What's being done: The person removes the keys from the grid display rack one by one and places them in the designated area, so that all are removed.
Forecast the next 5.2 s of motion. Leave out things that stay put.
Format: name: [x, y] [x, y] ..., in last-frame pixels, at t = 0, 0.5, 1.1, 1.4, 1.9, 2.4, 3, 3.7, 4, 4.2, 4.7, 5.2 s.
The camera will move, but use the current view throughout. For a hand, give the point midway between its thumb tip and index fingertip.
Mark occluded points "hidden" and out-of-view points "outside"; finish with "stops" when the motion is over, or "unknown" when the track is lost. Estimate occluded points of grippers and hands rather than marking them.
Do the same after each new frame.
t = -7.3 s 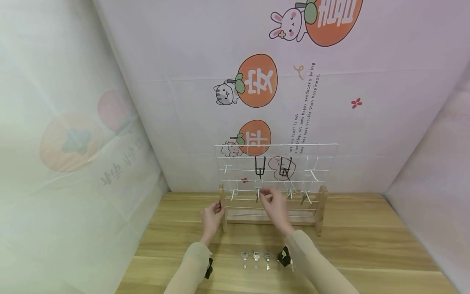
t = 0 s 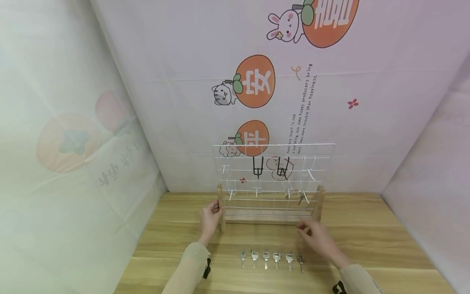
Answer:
silver key: [287, 195] [287, 195] [287, 195] [287, 195] [287, 195] [287, 195] [286, 197] [286, 201] [286, 203] [286, 204] [285, 209] [286, 214]
right hand: [302, 230] [299, 218] [301, 197] [299, 192] [296, 191] [296, 192] [294, 196] [293, 199] [294, 201] [294, 201] [294, 208] [294, 212]

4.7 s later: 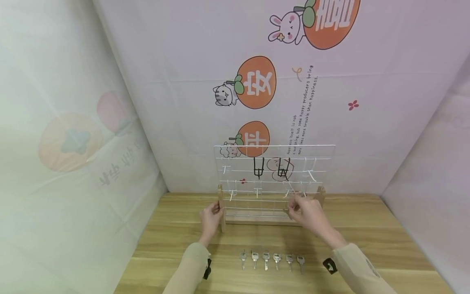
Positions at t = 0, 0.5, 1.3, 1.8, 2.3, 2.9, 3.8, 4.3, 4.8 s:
silver key: [285, 210] [287, 215] [300, 234] [311, 249] [313, 259] [315, 262] [312, 262] stops
right hand: [295, 209] [295, 213] [304, 228] [316, 242] [321, 253] [321, 256] stops

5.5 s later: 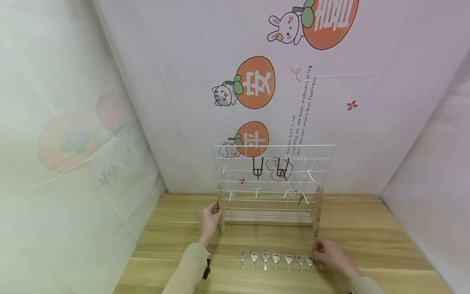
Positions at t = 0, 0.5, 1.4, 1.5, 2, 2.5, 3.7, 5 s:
silver key: [301, 199] [301, 199] [301, 199] [301, 199] [300, 199] [300, 200] [304, 210] [318, 240]
right hand: [316, 253] [318, 224] [312, 199] [311, 200] [311, 200] [309, 199] [313, 207] [325, 237]

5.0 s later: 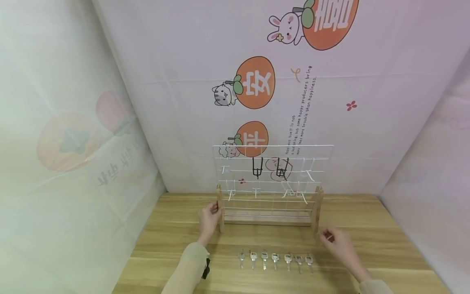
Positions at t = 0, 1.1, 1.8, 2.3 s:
silver key: [317, 239] [322, 261] stops
right hand: [324, 237] [327, 255] stops

